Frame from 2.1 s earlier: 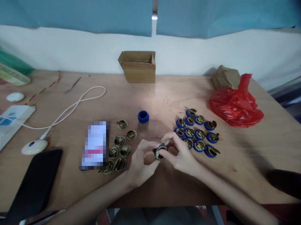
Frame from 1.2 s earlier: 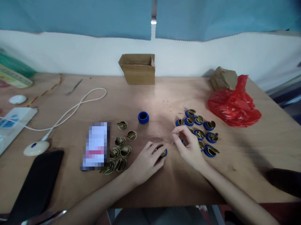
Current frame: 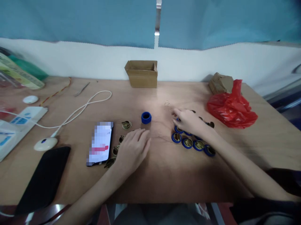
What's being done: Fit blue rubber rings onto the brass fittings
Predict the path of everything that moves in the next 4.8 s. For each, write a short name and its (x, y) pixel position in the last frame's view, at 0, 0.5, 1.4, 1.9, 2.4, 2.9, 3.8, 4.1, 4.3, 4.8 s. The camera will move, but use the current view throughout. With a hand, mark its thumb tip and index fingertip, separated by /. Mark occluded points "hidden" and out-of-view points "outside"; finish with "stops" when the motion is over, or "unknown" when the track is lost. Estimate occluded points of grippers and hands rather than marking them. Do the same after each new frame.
blue rubber ring: (146, 116) (149, 115) (137, 133) (140, 132) (164, 145) (164, 144) stops
brass fitting: hidden hidden hidden hidden (161, 140) (164, 146) stops
left hand: (148, 138)/(149, 132) (149, 118)/(148, 115) (137, 135)/(138, 131) (137, 132)/(140, 133) (154, 150)/(163, 144) (155, 143)/(160, 132) (158, 143)/(162, 136) (158, 142)/(163, 137) (159, 143)/(164, 139) (158, 143)/(160, 135)
right hand: (174, 118)/(172, 118) (172, 113)/(171, 110) (173, 112)/(171, 111) (176, 112)/(175, 114) (167, 147)/(160, 136) (170, 143)/(162, 135) (169, 144)/(163, 136) (169, 144)/(163, 138) (169, 143)/(164, 141) (170, 142)/(166, 136)

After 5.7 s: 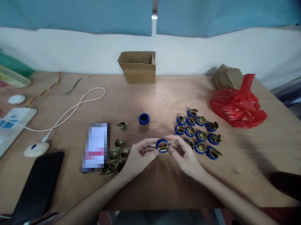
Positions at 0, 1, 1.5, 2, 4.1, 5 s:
blue rubber ring: (162, 145) (162, 147) (159, 146) (160, 147) (155, 146) (157, 152)
brass fitting: (163, 147) (161, 151) (158, 149) (159, 150) (155, 146) (158, 152)
left hand: (159, 150)/(160, 141) (158, 147)/(161, 146) (155, 142)/(157, 144) (156, 142)/(160, 142) (161, 153)/(157, 140) (165, 163)/(161, 144)
right hand: (168, 147)/(165, 139) (168, 148)/(164, 146) (167, 150)/(163, 148) (168, 151)/(162, 149) (170, 107)/(171, 110) (172, 144)/(173, 147)

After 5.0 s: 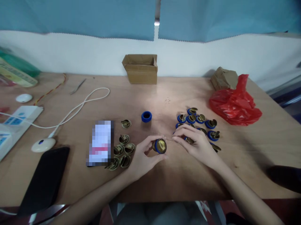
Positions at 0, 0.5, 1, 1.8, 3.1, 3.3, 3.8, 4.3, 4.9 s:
blue rubber ring: (160, 146) (161, 147) (162, 151) (162, 152) (163, 152) (161, 148) (162, 149) (162, 150) (164, 152)
right hand: (174, 138)/(174, 141) (170, 142)/(172, 150) (166, 147)/(169, 151) (166, 146)/(170, 150) (165, 147)/(171, 153) (165, 144)/(168, 150) (165, 145)/(169, 151) (164, 145)/(168, 151) (166, 151)/(170, 144)

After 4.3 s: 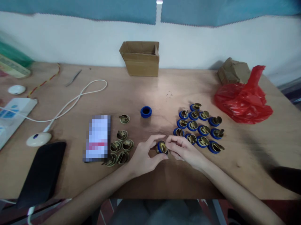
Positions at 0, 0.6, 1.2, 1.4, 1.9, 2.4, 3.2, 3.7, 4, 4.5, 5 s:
blue rubber ring: (162, 148) (164, 150) (162, 144) (162, 142) (166, 136) (170, 132) stops
brass fitting: (163, 148) (162, 150) (161, 144) (163, 143) (166, 136) (171, 132) stops
blue rubber ring: (146, 111) (146, 111) (146, 111) (146, 111) (146, 111) (146, 111) (148, 110) (159, 146) (160, 145) (163, 142) (162, 141)
brass fitting: (124, 119) (124, 119) (124, 119) (124, 119) (124, 119) (123, 120) (127, 112) (158, 146) (161, 146) (163, 143) (162, 142)
left hand: (165, 154)/(165, 137) (169, 159)/(165, 141) (163, 148)/(166, 135) (162, 147)/(160, 130) (159, 144)/(160, 131) (127, 120)/(122, 108) (134, 114)/(128, 106) (160, 150)/(161, 139) (163, 151)/(160, 135) (158, 144)/(162, 132) (158, 142)/(161, 132)
right hand: (164, 143)/(168, 149) (166, 149)/(170, 141) (169, 141)/(170, 143) (168, 142)/(170, 143) (166, 143)/(164, 142) (174, 137)/(170, 136) (147, 115)/(145, 107) (161, 154)/(157, 141) (162, 153)/(159, 141) (164, 149)/(160, 135) (169, 145)/(165, 134)

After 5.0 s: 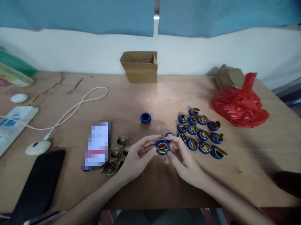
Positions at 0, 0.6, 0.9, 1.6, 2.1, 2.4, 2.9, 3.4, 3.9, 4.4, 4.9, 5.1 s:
blue rubber ring: (162, 147) (163, 148) (163, 147) (160, 150) (163, 154) (162, 154) (158, 147) (156, 147) (156, 148) (158, 149) (160, 154) (160, 154)
brass fitting: (162, 148) (163, 151) (163, 150) (161, 149) (162, 154) (162, 153) (158, 147) (156, 147) (157, 148) (159, 149) (160, 153) (160, 154)
left hand: (158, 148)/(161, 137) (158, 147)/(161, 139) (159, 145)/(162, 140) (164, 158)/(162, 145) (166, 164)/(165, 149) (166, 164)/(165, 149) (163, 157)/(159, 143) (160, 155)/(154, 142) (161, 156)/(155, 143) (162, 156)/(157, 146) (164, 159)/(161, 148) (163, 158)/(162, 148)
right hand: (169, 151)/(165, 139) (170, 150)/(163, 142) (171, 149)/(164, 142) (175, 116)/(173, 115) (166, 106)/(168, 108) (166, 106)/(168, 107) (165, 108)/(168, 108) (169, 148)/(171, 147) (171, 150)/(174, 152) (170, 149)/(170, 155) (166, 147)/(167, 153) (164, 150)/(167, 152)

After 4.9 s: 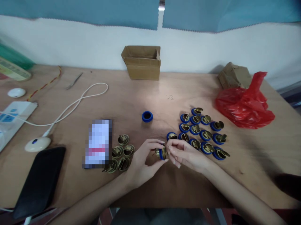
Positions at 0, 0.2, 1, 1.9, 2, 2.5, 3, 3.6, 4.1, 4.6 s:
blue rubber ring: (162, 154) (162, 154) (160, 155) (164, 152) (164, 152) (163, 152) (161, 158) (161, 148) (156, 138) (167, 123)
brass fitting: (162, 153) (162, 154) (161, 154) hidden hidden hidden (162, 157) (158, 148) (155, 138) (167, 123)
left hand: (165, 159)/(163, 148) (164, 158)/(164, 148) (161, 158)/(163, 147) (158, 158)/(162, 154) (158, 159)/(163, 154) (157, 159)/(163, 153) (166, 164)/(162, 148) (163, 153)/(161, 144) (158, 142)/(158, 133) (162, 129)/(171, 120)
right hand: (169, 148)/(169, 153) (167, 150)/(169, 153) (162, 160)/(167, 159) (167, 157)/(163, 162) (166, 157)/(163, 162) (168, 156)/(162, 160) (164, 152)/(167, 147) (177, 140)/(178, 137) (189, 131)/(187, 132) (195, 129)/(193, 129)

